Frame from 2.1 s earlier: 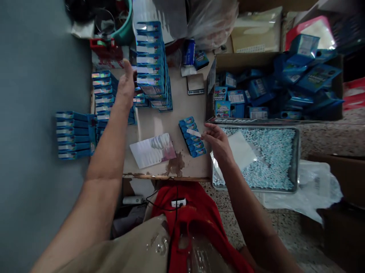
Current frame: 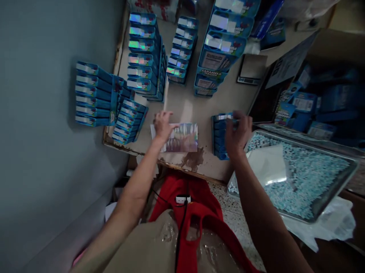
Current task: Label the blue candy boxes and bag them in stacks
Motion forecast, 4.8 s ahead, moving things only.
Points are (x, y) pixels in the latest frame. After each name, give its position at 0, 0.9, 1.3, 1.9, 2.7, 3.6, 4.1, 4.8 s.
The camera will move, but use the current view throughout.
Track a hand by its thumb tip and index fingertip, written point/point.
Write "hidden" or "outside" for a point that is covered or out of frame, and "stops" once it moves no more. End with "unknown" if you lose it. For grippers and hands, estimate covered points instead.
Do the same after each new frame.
sheet of holographic labels: (176, 137) (173, 141) (168, 133) (168, 133) (168, 133) (168, 133) (168, 133) (172, 136)
holographic label strip: hidden (179, 136) (196, 145) (222, 131) (225, 123) stops
left hand: (182, 126)/(177, 117) (167, 131)/(164, 132) (189, 132)/(189, 135) (218, 131)/(213, 134) (212, 124)/(208, 125) (221, 133)/(215, 136) (220, 130)/(215, 133) (175, 126)/(174, 124)
right hand: (226, 121)/(227, 115) (178, 145)/(175, 139) (201, 150)/(202, 152) (230, 130)/(230, 133) (233, 121)/(240, 125) (233, 131)/(240, 128) (231, 128)/(243, 124) (207, 133)/(205, 127)

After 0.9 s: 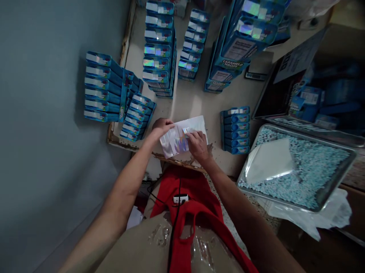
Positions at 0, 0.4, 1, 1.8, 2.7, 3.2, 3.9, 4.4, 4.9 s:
sheet of holographic labels: (183, 136) (178, 128) (178, 128) (178, 128) (178, 128) (178, 128) (182, 131) (178, 139) (184, 131)
holographic label strip: (189, 131) (210, 139) (234, 124) (236, 116) stops
left hand: (177, 126)/(174, 127) (204, 125)/(202, 129) (232, 123)/(226, 126) (223, 117)/(219, 118) (234, 125)/(227, 129) (231, 123)/(225, 127) (184, 121)/(183, 119) (186, 123)/(187, 124) (189, 119)/(189, 116)
right hand: (189, 140)/(185, 134) (217, 143)/(217, 145) (244, 122)/(242, 125) (245, 113)/(252, 117) (246, 123)/(253, 119) (243, 121)/(255, 117) (221, 125)/(218, 120) (193, 129)/(188, 120) (204, 143)/(203, 144)

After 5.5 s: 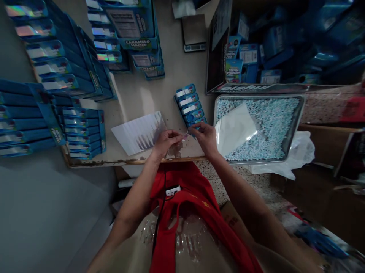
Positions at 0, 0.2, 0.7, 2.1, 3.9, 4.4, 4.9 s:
holographic label strip: (185, 135) (188, 125) (189, 124) (193, 117) (190, 119) stops
left hand: (185, 136)/(180, 136) (188, 130)/(182, 129) (185, 125)/(178, 122) (187, 116)/(185, 121) (191, 126)/(188, 127) (170, 123)/(166, 122) (148, 123)/(148, 122)
right hand: (189, 128)/(191, 129) (194, 124)/(195, 126) (194, 123)/(195, 126) (198, 114)/(206, 115) (199, 120)/(210, 117) (211, 122)/(213, 115) (157, 123)/(154, 116)

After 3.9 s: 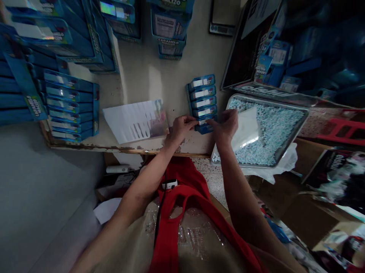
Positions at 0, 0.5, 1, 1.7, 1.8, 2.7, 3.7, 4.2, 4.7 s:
sheet of holographic labels: (136, 121) (136, 121) (140, 125) (139, 120) (138, 120) (138, 121) (138, 121) (127, 130) (126, 124)
holographic label strip: hidden hidden hidden (161, 127) (172, 135) (215, 133) (209, 130) (199, 133) (199, 133)
left hand: (199, 121)/(195, 121) (177, 114)/(173, 112) (151, 109)/(151, 108) (148, 105)/(147, 104) (152, 105)/(149, 101) (198, 135)/(197, 133) unknown
right hand: (210, 116)/(222, 115) (222, 120)/(225, 114) (163, 111)/(160, 103) (167, 129)/(166, 129) (172, 134)/(172, 135) (214, 129)/(213, 132) (210, 125)/(212, 128) (198, 137)/(202, 128) (168, 159)/(163, 150)

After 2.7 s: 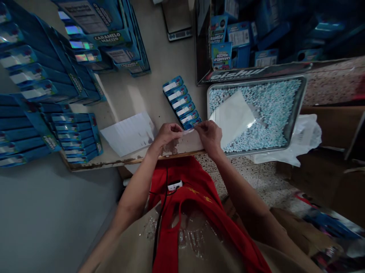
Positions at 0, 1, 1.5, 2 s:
sheet of holographic labels: (129, 133) (129, 133) (121, 146) (121, 141)
holographic label strip: (188, 131) (185, 129) (177, 134) (177, 134)
right hand: (196, 125)/(197, 129) (192, 122)/(198, 125) (184, 137)/(187, 127) (165, 163)/(160, 156)

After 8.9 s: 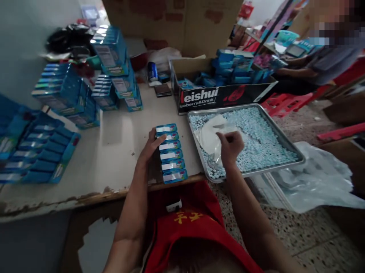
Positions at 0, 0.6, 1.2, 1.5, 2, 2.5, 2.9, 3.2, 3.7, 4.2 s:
pack of blue candy boxes: (171, 153) (172, 169) (157, 196) stops
holographic label strip: (167, 137) (166, 146) hidden hidden hidden hidden hidden hidden hidden hidden
holographic label strip: (167, 146) (168, 157) hidden hidden hidden hidden hidden hidden hidden hidden
holographic label strip: (169, 155) (170, 170) hidden hidden hidden hidden hidden hidden hidden hidden
holographic label strip: (171, 166) (172, 183) hidden hidden hidden hidden hidden hidden hidden hidden
holographic label strip: (172, 177) (173, 197) hidden hidden hidden hidden hidden hidden hidden hidden
clear plastic bag: (211, 143) (210, 141) (153, 153) (150, 154) (157, 150) (153, 149) (148, 140) (144, 139) (145, 141) (141, 139)
left hand: (167, 134)/(163, 131) (166, 145)/(167, 142) (154, 187)/(147, 168) (141, 158)/(140, 148) (143, 162)/(143, 165) (132, 176)/(135, 179) (134, 184)/(135, 188) (133, 179)/(135, 181) (134, 180)/(132, 181) (136, 180)/(132, 184)
right hand: (217, 131)/(223, 138) (213, 130)/(212, 127) (148, 152)/(146, 152) (145, 154)/(144, 156) (170, 159)/(167, 160) (163, 171)/(160, 174) (167, 187)/(158, 185) (169, 173)/(164, 174) (165, 175)/(159, 175) (167, 171)/(163, 171)

